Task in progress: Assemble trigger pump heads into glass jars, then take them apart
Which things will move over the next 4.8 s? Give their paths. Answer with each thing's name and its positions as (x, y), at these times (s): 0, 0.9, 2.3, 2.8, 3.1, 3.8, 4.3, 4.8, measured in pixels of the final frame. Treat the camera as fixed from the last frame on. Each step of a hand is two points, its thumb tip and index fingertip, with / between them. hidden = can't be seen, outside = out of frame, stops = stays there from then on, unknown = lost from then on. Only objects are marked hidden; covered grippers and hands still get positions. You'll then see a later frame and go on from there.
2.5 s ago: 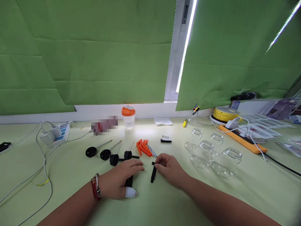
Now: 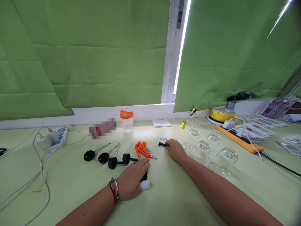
black L-shaped plastic tube: (163, 145) (150, 186) (150, 194) (151, 193) (152, 190) (151, 189) (150, 188) (148, 188)
small metal spring: (164, 138) (163, 139) (166, 149) (168, 148) (168, 148) (168, 150) stops
left hand: (151, 185)/(152, 165) (152, 187)/(151, 184) (149, 202)/(148, 201) (150, 201)/(144, 201) (152, 198)/(148, 199) (153, 198)/(151, 198) stops
right hand: (167, 146)/(164, 145) (165, 141)/(161, 139) (168, 151)/(162, 148) (167, 150)/(163, 147) (171, 150)/(167, 145) (166, 151)/(163, 153) (158, 175)/(152, 176) (154, 186)/(149, 189)

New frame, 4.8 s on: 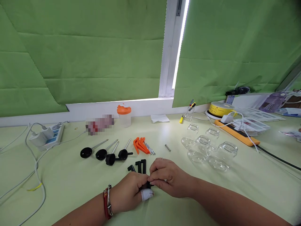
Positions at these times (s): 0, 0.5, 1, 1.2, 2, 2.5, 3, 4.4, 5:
black L-shaped plastic tube: (147, 185) (147, 185) (147, 185) (147, 185) (149, 183) (149, 181) (147, 183) (138, 168) (160, 151)
small metal spring: (168, 148) (168, 148) (168, 148) (168, 148) (161, 154) (152, 179) hidden hidden hidden
left hand: (151, 192)/(150, 192) (151, 193)/(150, 192) (150, 193)/(149, 193) (151, 193)/(149, 193) (153, 193)/(151, 190) (153, 193)/(154, 191) (153, 191)/(155, 189) (142, 183)/(144, 153) (140, 174)/(146, 159)
right hand: (153, 182)/(148, 185) (152, 183)/(147, 185) (153, 183)/(148, 186) (153, 181)/(148, 184) (163, 156)/(155, 148) (154, 184)/(147, 181) (151, 188)/(147, 183) (140, 194)/(133, 171) (164, 169)/(159, 152)

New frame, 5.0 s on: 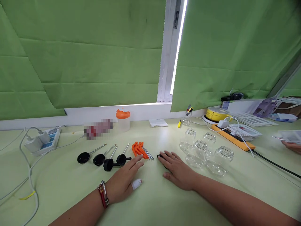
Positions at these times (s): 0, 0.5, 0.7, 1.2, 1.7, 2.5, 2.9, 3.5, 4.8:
black L-shaped plastic tube: (159, 156) (157, 147) (156, 144) (157, 143) hidden hidden hidden (168, 147) (168, 147)
black pump head with metal stem: (121, 159) (121, 159) (121, 159) (121, 159) (121, 159) (120, 159) (121, 156) (136, 168) (133, 177)
left hand: (139, 180)/(145, 165) (140, 185)/(146, 170) (140, 185)/(147, 170) (139, 185)/(147, 170) (139, 186)/(147, 171) (117, 163)/(120, 158) (118, 161)/(122, 153) (125, 177)/(141, 165) (139, 189)/(140, 177)

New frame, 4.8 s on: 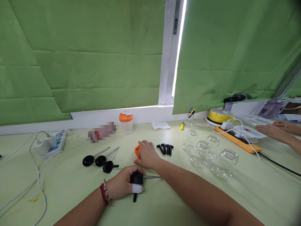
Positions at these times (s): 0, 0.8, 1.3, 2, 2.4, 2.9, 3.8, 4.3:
black pump head with metal stem: (137, 179) (136, 172) (135, 170) (138, 174) (139, 174) (139, 175) stops
orange trigger lever: (137, 151) (159, 153) (160, 160) (156, 167) (154, 170) (154, 172) stops
left hand: (143, 192)/(144, 179) (142, 177)/(142, 171) (142, 174)/(141, 167) (146, 179)/(145, 166) (147, 179)/(147, 170) (149, 184)/(148, 173) stops
right hand: (134, 162)/(140, 159) (165, 157)/(165, 153) (166, 169)/(164, 164) (165, 175)/(161, 173) (163, 183)/(159, 179) (162, 183)/(161, 181) (162, 187)/(156, 185) (161, 186)/(154, 184)

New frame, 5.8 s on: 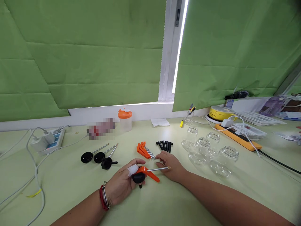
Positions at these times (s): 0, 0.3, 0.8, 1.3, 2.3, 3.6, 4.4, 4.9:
right hand: (159, 164)/(156, 161) (154, 159)/(155, 159) (158, 156)/(157, 158) (157, 159)/(158, 160) (155, 158)/(153, 159) (161, 157)/(159, 157) (160, 159)/(159, 161) (158, 164)/(155, 166)

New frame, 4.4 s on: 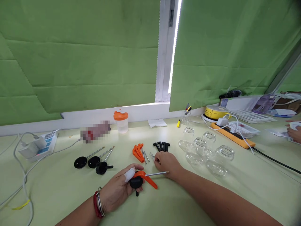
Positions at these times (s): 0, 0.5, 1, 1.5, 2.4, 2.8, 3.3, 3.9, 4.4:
black pump head with metal stem: (136, 182) (136, 182) (136, 190) (140, 186) (146, 189) (146, 189) (145, 185) (143, 187) (138, 174)
orange trigger lever: (146, 178) (146, 178) (147, 189) (150, 182) (146, 182) (144, 182) (141, 183) (137, 184) (139, 167)
small metal pin: (152, 156) (149, 158) hidden hidden (141, 174) (141, 174) hidden hidden hidden
left hand: (135, 168)/(143, 170) (136, 168)/(143, 170) (137, 173)/(145, 175) (139, 171)/(149, 175) (144, 176)/(152, 187) (144, 175)/(151, 187) (141, 174)/(151, 176) (152, 189)/(154, 174) (146, 178)/(144, 171)
right hand: (157, 161)/(157, 163) (156, 167)/(153, 168) unknown

